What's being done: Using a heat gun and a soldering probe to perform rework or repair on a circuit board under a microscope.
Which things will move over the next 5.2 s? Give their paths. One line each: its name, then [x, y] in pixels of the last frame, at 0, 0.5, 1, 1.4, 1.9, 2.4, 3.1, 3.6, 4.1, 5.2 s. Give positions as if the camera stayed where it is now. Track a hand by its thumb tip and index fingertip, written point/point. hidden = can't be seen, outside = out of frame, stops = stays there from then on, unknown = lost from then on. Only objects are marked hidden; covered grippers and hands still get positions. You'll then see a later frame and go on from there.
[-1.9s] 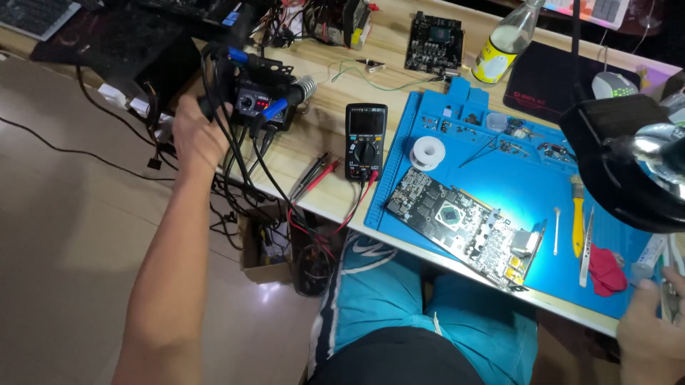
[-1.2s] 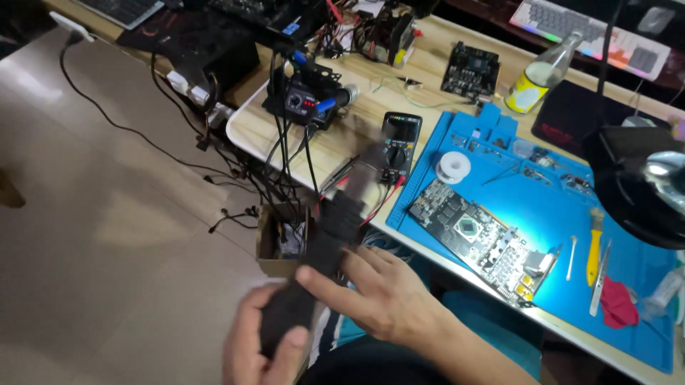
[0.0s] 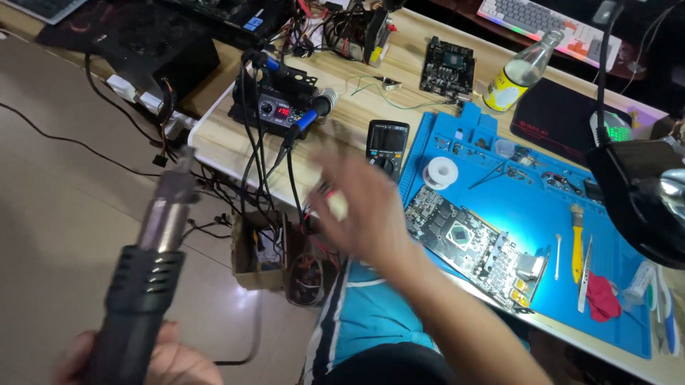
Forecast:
black heat gun with metal nozzle: [144, 278] [271, 277] [394, 277] [489, 276] [513, 258] [504, 237] [505, 235] [497, 232] [509, 229] [511, 226]
blue-handled soldering iron: [308, 118] [298, 125] [613, 300] [614, 282] [591, 283] [596, 289] [594, 290] [588, 288] stops
right hand: [306, 193]/[312, 183] [300, 127]/[298, 105] [579, 283]/[572, 264] [598, 269]/[592, 256] [585, 271]/[577, 266] [590, 272]/[579, 269] [582, 275]/[572, 268] stops

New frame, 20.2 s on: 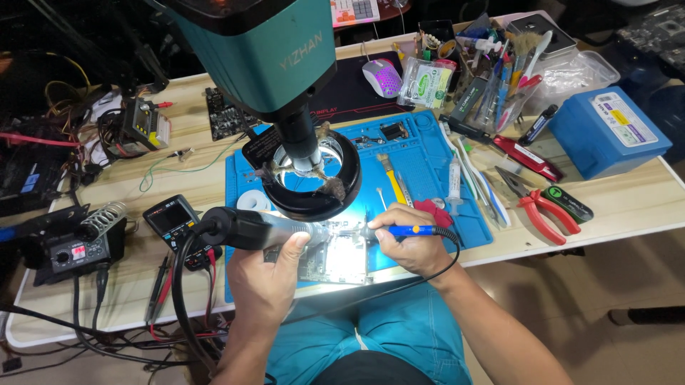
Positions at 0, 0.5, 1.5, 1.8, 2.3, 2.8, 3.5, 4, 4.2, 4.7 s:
left hand: [302, 237]/[294, 235] [302, 237]/[294, 235] [301, 237]/[292, 236] [301, 237]/[293, 237] [300, 239]/[291, 236] [302, 239]/[293, 238] [305, 233]/[281, 225] [303, 227]/[283, 223] [312, 231]/[287, 226] [308, 232]/[289, 231]

